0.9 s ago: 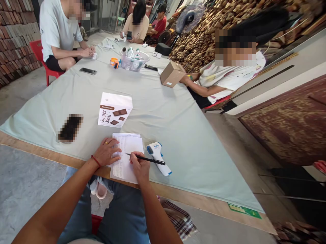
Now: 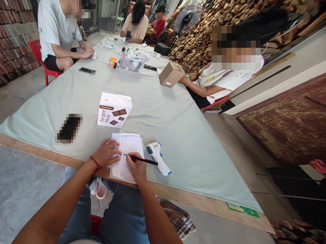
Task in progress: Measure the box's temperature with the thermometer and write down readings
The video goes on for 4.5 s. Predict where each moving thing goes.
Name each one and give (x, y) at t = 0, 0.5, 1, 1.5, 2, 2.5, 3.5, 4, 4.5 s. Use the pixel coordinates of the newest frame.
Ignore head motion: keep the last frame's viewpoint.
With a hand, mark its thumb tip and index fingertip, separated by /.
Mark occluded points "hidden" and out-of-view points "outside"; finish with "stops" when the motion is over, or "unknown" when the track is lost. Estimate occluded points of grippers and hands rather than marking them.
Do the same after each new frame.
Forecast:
right hand: (128, 155)/(127, 156) (127, 155)/(127, 156) (127, 155)/(127, 156) (128, 155)/(128, 156) (127, 155)/(127, 156) (128, 155)/(128, 156) (128, 156)/(128, 157) (130, 155)/(129, 157) (136, 153)/(133, 150)

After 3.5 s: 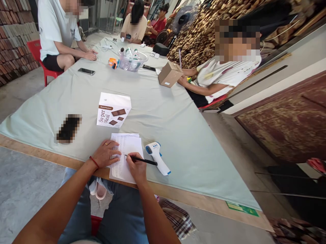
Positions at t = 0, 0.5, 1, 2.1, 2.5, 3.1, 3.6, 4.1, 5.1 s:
white and blue infrared thermometer: (157, 158) (157, 158) (157, 158) (150, 146) (122, 133) (120, 128) (119, 128) (119, 128) (137, 147)
black pen: (141, 159) (142, 159) (145, 162) (141, 148) stops
white Super Meal box: (113, 110) (113, 110) (113, 110) (108, 112) (111, 121) (111, 120) (111, 120) (111, 120) (108, 116)
left hand: (119, 159)/(121, 155) (119, 159)/(121, 155) (119, 159)/(120, 155) (103, 121)/(97, 116) (102, 129)/(100, 122) (102, 129)/(99, 122) (102, 129)/(99, 122) (104, 131)/(98, 121) (101, 130)/(92, 118)
right hand: (128, 156)/(128, 157) (129, 156)/(129, 157) (135, 153)/(132, 150) (147, 151)/(147, 146) (116, 136)/(118, 144) (113, 131)/(113, 136) (113, 131)/(113, 136) (113, 132)/(112, 136) (130, 150)/(127, 148)

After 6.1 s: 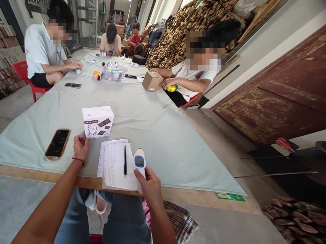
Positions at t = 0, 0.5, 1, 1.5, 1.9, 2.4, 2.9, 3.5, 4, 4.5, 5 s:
white and blue infrared thermometer: (140, 166) (141, 156) (145, 163) stops
black pen: (125, 160) (125, 160) (123, 159) (124, 167) (128, 171) (128, 168) (123, 168) (124, 168) (125, 168) stops
left hand: (87, 141)/(84, 137) (111, 164)/(109, 155) (111, 170)/(110, 157) (112, 170)/(110, 157) (113, 171)/(110, 150) (113, 173)/(111, 161) stops
right hand: (135, 169)/(137, 162) (141, 162)/(144, 155) (124, 159)/(124, 155) (125, 162)/(125, 160) (123, 164)/(122, 163) (121, 164)/(121, 165) stops

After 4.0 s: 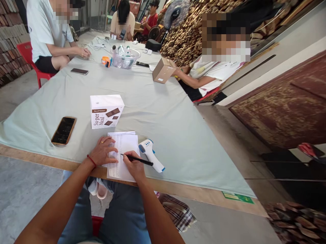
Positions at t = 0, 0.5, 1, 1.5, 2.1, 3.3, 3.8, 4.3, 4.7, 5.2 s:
white and blue infrared thermometer: (152, 155) (152, 155) (152, 155) (152, 155) (152, 155) (147, 150) (126, 145) (115, 145) stops
black pen: (138, 159) (138, 159) (139, 159) (138, 160) (139, 160) (127, 155) stops
white Super Meal box: (106, 111) (106, 111) (106, 111) (106, 111) (106, 111) hidden (104, 119) (108, 125) stops
right hand: (124, 156)/(124, 156) (124, 156)/(124, 157) (126, 155)/(125, 156) (125, 155)/(125, 156) (126, 156)/(126, 156) (144, 154)/(149, 150) (121, 151)/(122, 156) (110, 149)/(111, 155) stops

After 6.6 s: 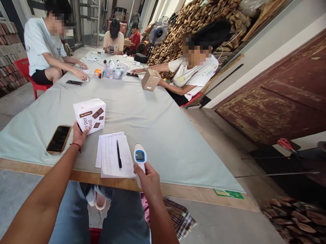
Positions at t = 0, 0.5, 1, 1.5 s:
white and blue infrared thermometer: (140, 161) (140, 161) (138, 162) (141, 153)
right hand: (135, 163)/(135, 168) (134, 164)/(134, 168) (133, 165)/(132, 164) (141, 158)/(145, 153)

